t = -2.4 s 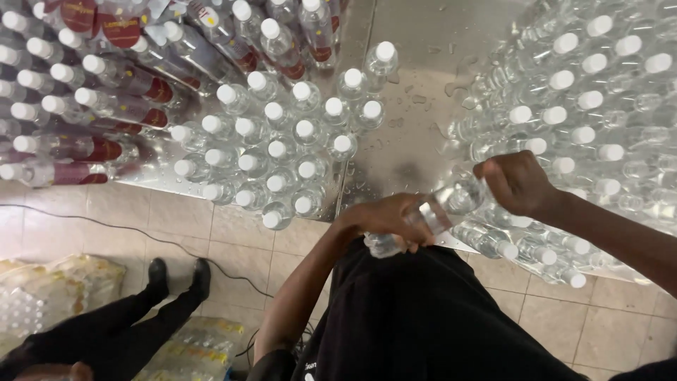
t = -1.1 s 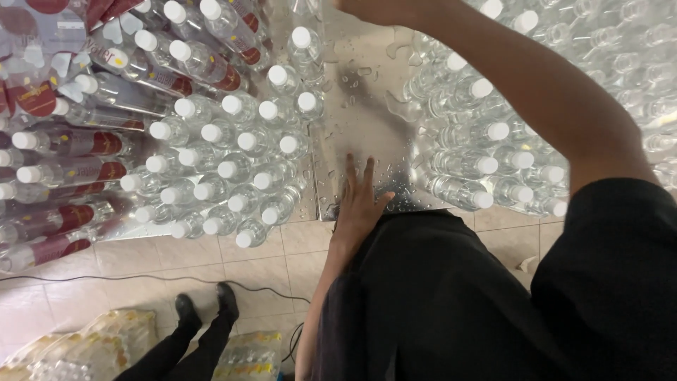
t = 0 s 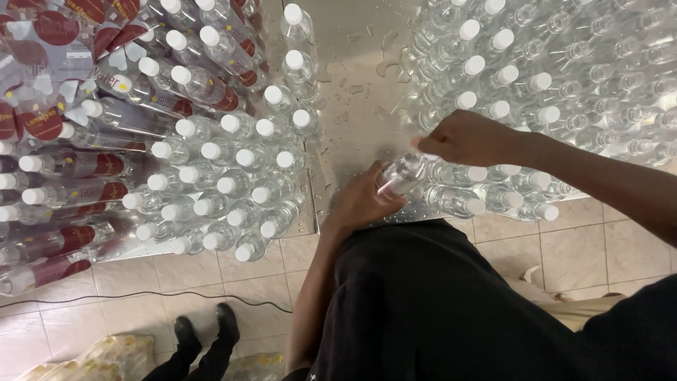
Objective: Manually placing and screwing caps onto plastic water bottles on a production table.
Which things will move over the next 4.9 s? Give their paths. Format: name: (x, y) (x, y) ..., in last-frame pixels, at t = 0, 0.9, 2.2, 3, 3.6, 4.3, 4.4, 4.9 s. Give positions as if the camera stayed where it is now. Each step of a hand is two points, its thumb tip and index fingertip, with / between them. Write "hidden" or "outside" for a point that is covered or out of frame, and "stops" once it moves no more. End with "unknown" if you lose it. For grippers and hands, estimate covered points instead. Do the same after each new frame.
clear water bottle with white cap: (402, 175) (385, 237) outside stops
clear water bottle with white cap: hidden hidden hidden (380, 118) (414, 166) (401, 166) (385, 172) (377, 73)
left hand: (407, 205)/(394, 165) (371, 261)/(408, 249) (374, 194)/(359, 172) (402, 161)/(355, 104) (422, 196)/(404, 148) (381, 177)/(388, 145) (382, 171)/(394, 145) (412, 138)/(358, 95)
right hand: (417, 144)/(461, 156) (441, 220)/(429, 195) outside (395, 106)/(393, 76) (434, 133)/(475, 146) (424, 123)/(434, 145) (419, 148)/(442, 156) (367, 53)/(377, 40)

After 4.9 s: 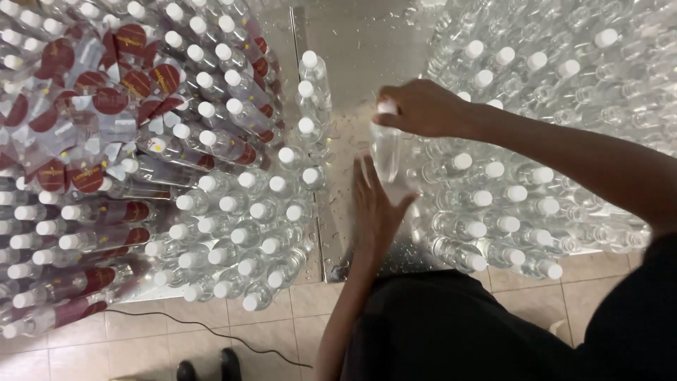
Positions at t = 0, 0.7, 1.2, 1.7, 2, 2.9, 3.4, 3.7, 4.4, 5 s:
clear water bottle with white cap: (386, 143) (314, 36) stops
clear water bottle with white cap: (462, 60) (465, 60) (467, 59) (389, 176) (387, 200) (394, 226) (400, 235) (401, 253) (416, 240) (385, 114)
left hand: (420, 194)/(369, 154) (407, 248)/(387, 226) (402, 253)/(386, 226) (407, 221)/(358, 170) (404, 211)/(391, 194) (404, 250)/(405, 222) (406, 270)/(400, 225) (401, 286)/(410, 243) (425, 270)/(416, 223) (408, 205)/(364, 165)
right hand: (377, 121)/(387, 108) (302, 26)/(331, 25) (457, 48)/(482, 39) (403, 154)/(405, 137) (416, 139)/(414, 129) (417, 183)/(413, 174) (448, 187)/(443, 180) (449, 206)/(454, 203) (441, 171)/(457, 197) (373, 94)/(384, 81)

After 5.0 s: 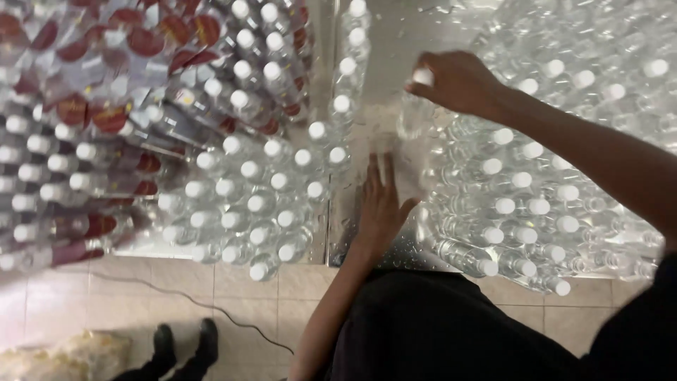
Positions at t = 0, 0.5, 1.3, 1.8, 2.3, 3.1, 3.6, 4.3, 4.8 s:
clear water bottle with white cap: (416, 106) hidden hidden hidden hidden outside stops
clear water bottle with white cap: (488, 113) (488, 113) (488, 113) (452, 148) (416, 208) (423, 267) (419, 282) (410, 104) hidden
left hand: (420, 202)/(384, 155) (410, 246)/(384, 214) (411, 253)/(398, 222) (415, 245)/(405, 210) (420, 235)/(411, 193) (411, 278)/(431, 266) (404, 282)/(430, 286) (425, 196)/(385, 150) (396, 255)/(371, 233)

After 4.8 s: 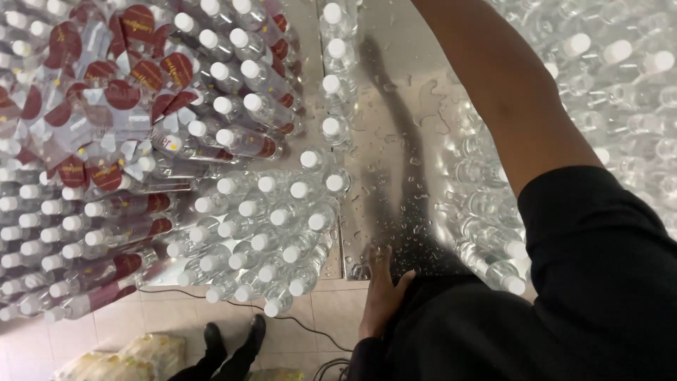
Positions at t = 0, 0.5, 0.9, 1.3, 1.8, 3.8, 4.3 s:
clear water bottle with white cap: (541, 111) (535, 101) (530, 94) (436, 215) (384, 307) (357, 29) hidden
left hand: (415, 270)/(387, 244) (417, 260)/(394, 233) (418, 265)/(403, 232) (419, 256)/(392, 208) (411, 298)/(407, 242) (412, 274)/(377, 239) (424, 275)/(403, 235)

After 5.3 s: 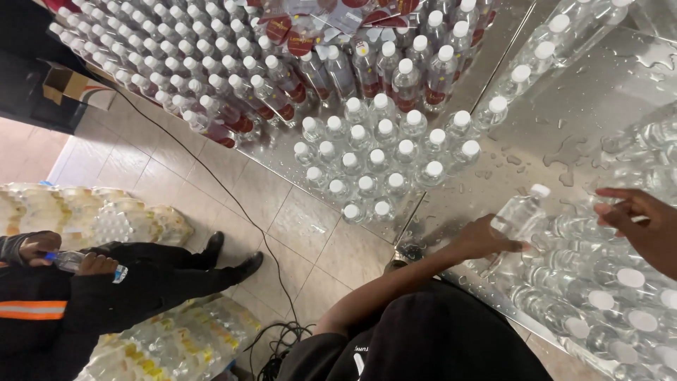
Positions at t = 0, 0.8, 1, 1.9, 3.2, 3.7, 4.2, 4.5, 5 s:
clear water bottle with white cap: (510, 228) (565, 212) (581, 215) (488, 234) (586, 179) (586, 85) (585, 36) stops
clear water bottle with white cap: (605, 232) (605, 232) (605, 232) (605, 232) (605, 232) (605, 232) (587, 230) (574, 229) (551, 227)
left hand: (526, 246)/(505, 219) (531, 251)/(519, 230) (530, 271)/(522, 233) (510, 278)/(516, 238) (515, 230)/(510, 180) (486, 268)/(475, 224) (474, 266)/(472, 226) (488, 269)/(494, 231) (533, 262)/(539, 219)
right hand: (601, 207)/(598, 191) (591, 201)/(580, 182) (584, 205)/(571, 201) (584, 226)/(589, 222) (554, 173)/(555, 178) unknown

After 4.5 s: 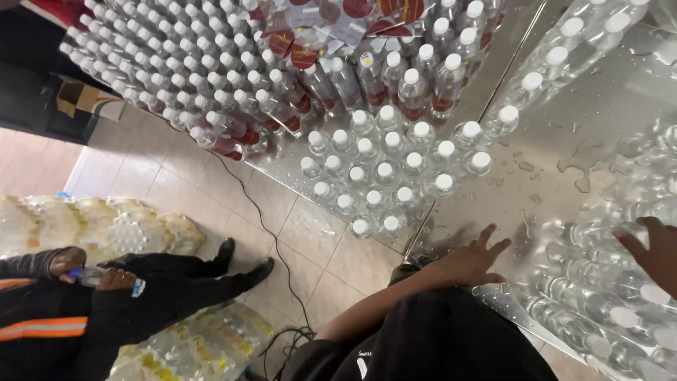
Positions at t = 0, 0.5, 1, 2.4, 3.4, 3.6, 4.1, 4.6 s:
clear water bottle with white cap: (597, 241) (572, 241) (518, 241) (500, 295) (572, 131) (573, 67) (558, 81) (558, 81)
clear water bottle with white cap: outside outside outside outside outside outside (661, 214) (616, 216)
left hand: (506, 282)/(511, 241) (556, 282)/(559, 231) (519, 249)/(518, 233) (461, 276)/(489, 274) (524, 236)/(499, 187) (511, 251)/(490, 210) (502, 257)/(492, 225) (538, 255)/(537, 212)
right hand: (617, 233)/(638, 218) (599, 234)/(599, 207) (639, 285)/(647, 264) (538, 289)/(540, 263) (564, 108)/(575, 97) (575, 50)/(598, 35) outside (623, 207)/(637, 202)

